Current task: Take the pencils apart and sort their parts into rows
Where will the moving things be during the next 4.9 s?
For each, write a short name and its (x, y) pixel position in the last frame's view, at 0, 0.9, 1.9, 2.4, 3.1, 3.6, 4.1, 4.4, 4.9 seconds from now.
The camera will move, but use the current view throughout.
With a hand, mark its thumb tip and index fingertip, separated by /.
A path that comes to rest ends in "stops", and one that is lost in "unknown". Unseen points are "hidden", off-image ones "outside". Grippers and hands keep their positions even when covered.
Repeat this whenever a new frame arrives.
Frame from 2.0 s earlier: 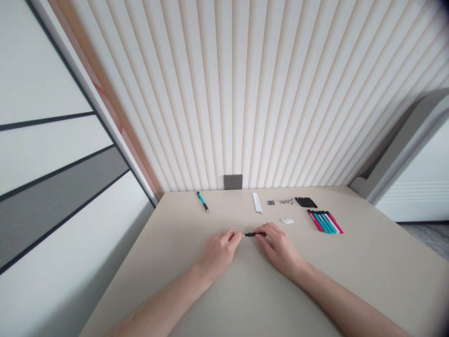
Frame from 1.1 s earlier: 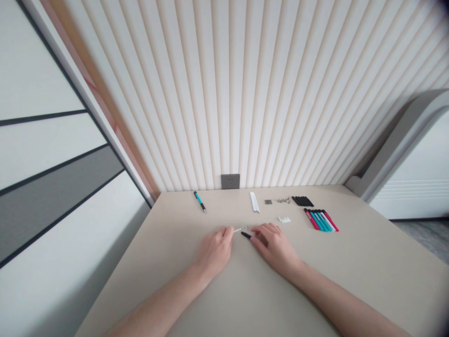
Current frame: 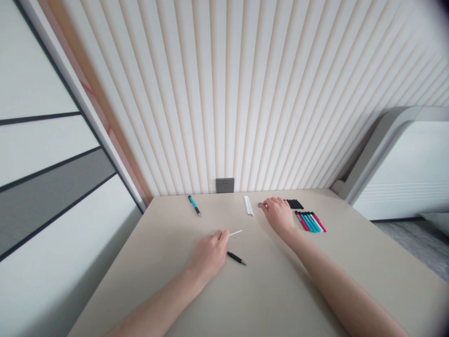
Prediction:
thin white refill: (235, 233) (235, 233) (272, 219) (255, 204) (253, 206) (253, 205) stops
left hand: (224, 240)/(226, 243) (224, 241)/(226, 243) (225, 237)/(228, 223) (225, 239)/(229, 226) stops
right hand: (263, 205)/(264, 208) (260, 204)/(259, 209) (268, 214)/(267, 216) (262, 210)/(264, 216) (259, 215)/(258, 218) (259, 217)/(256, 218) (256, 217)/(250, 213) stops

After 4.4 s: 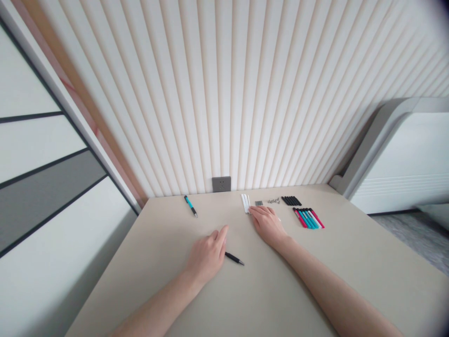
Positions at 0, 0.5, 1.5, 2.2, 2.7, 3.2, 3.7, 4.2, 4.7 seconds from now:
black pen grip section: (232, 257) (232, 257) (232, 257) (232, 257) (232, 257) (232, 257) (232, 257) (238, 240) (239, 242)
silver cone pen tip: (242, 263) (242, 263) (242, 263) (242, 263) (242, 263) (242, 263) (242, 263) (243, 253) (244, 244)
left hand: (223, 240)/(228, 228) (223, 240)/(228, 228) (223, 240)/(227, 229) (223, 241)/(227, 229) (223, 240)/(227, 229) (223, 241)/(227, 228) (222, 242)/(228, 232) (229, 244)/(229, 246) (230, 246)/(229, 249)
right hand: (255, 216)/(247, 212) (255, 216)/(247, 212) (255, 216)/(247, 213) (253, 217)/(245, 213) (254, 216)/(247, 212) (254, 217)/(246, 212) (241, 256)/(237, 245) (244, 242)/(240, 241) (240, 245)/(237, 242)

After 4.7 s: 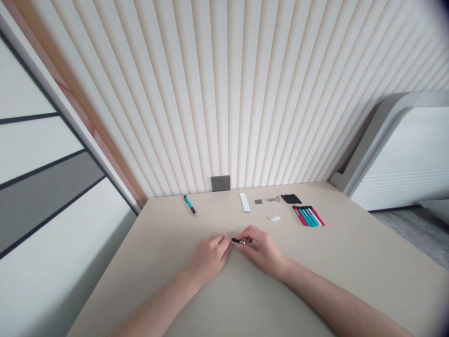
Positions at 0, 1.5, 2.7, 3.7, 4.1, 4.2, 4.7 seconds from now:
black pen grip section: (239, 241) (237, 243) (233, 239) (230, 238) (231, 238) (233, 238) (286, 190)
red pen barrel: hidden (230, 250) (228, 245) (223, 243) stops
silver cone pen tip: (243, 242) (242, 240) (245, 232) (272, 200) hidden hidden hidden
right hand: (239, 244)/(236, 241) (243, 238)/(247, 250) (249, 230)/(244, 232) (277, 203)/(273, 200) (263, 214)/(256, 211) (251, 230)/(243, 223) (287, 199)/(285, 197)

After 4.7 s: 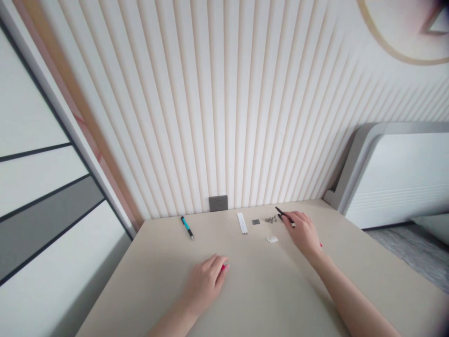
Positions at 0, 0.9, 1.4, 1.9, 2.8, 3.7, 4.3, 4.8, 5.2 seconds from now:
black pen grip section: (281, 212) (297, 216) stops
red pen barrel: (223, 268) (223, 268) (224, 265) (229, 278) (236, 260) (250, 254) (314, 229) (293, 228) (295, 237)
left hand: (226, 265)/(228, 265) (227, 266)/(227, 273) (225, 265)/(229, 260) (228, 279)/(238, 268) (230, 266)/(237, 264) (230, 270)/(237, 269) (231, 271)/(236, 275) stops
right hand: (284, 219)/(283, 217) (303, 217)/(301, 219) (302, 214)/(299, 215) (234, 282)/(225, 260) (247, 258)/(242, 256) (258, 246)/(254, 243) (309, 219)/(306, 221) (289, 226)/(287, 226) (300, 229)/(298, 227)

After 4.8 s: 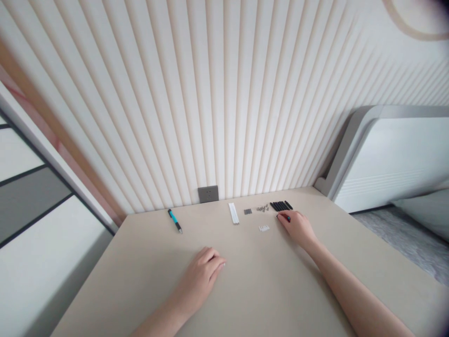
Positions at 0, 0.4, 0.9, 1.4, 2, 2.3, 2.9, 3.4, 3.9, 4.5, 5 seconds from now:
small white plastic clicker piece: (224, 264) (224, 266) (224, 265) (224, 264) (224, 264) (224, 264) (224, 261) (231, 256) (272, 224) (269, 228) (269, 227)
left hand: (222, 264)/(226, 267) (221, 265)/(226, 268) (221, 264)/(227, 267) (221, 264)/(227, 268) (221, 265)/(226, 268) (220, 265)/(226, 267) (221, 264)/(223, 268) (222, 265)/(225, 267) (196, 239)/(199, 236) (185, 233)/(185, 225) (175, 232)/(172, 231)
right hand: (281, 215)/(278, 215) (292, 218)/(289, 215) (283, 220)/(282, 215) (284, 218)/(284, 218) (285, 220)/(282, 218) (285, 220)/(283, 220) (235, 261)/(230, 259) (239, 255)/(238, 258) (277, 223)/(276, 227) (274, 226)/(272, 229) (273, 223)/(269, 223)

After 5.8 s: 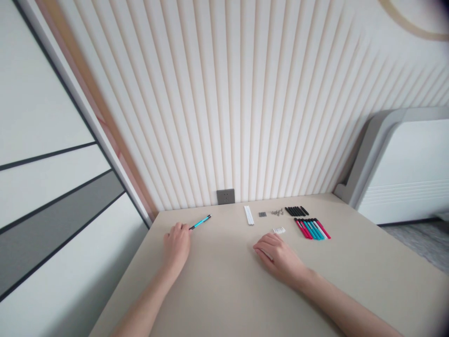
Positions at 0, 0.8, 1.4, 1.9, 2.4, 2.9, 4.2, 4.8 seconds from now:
teal pen with black trim: (199, 223) (240, 244) (241, 246) (241, 247) (239, 256) stops
left hand: (190, 231)/(192, 234) (232, 247)/(233, 245) (232, 250)/(234, 250) (233, 251)/(234, 256) (235, 262)/(233, 266) (236, 262)/(234, 264) stops
right hand: (260, 250)/(254, 250) (255, 245)/(251, 250) (255, 244)/(251, 250) (256, 247)/(252, 249) (253, 254)/(249, 256) (251, 254)/(251, 255) stops

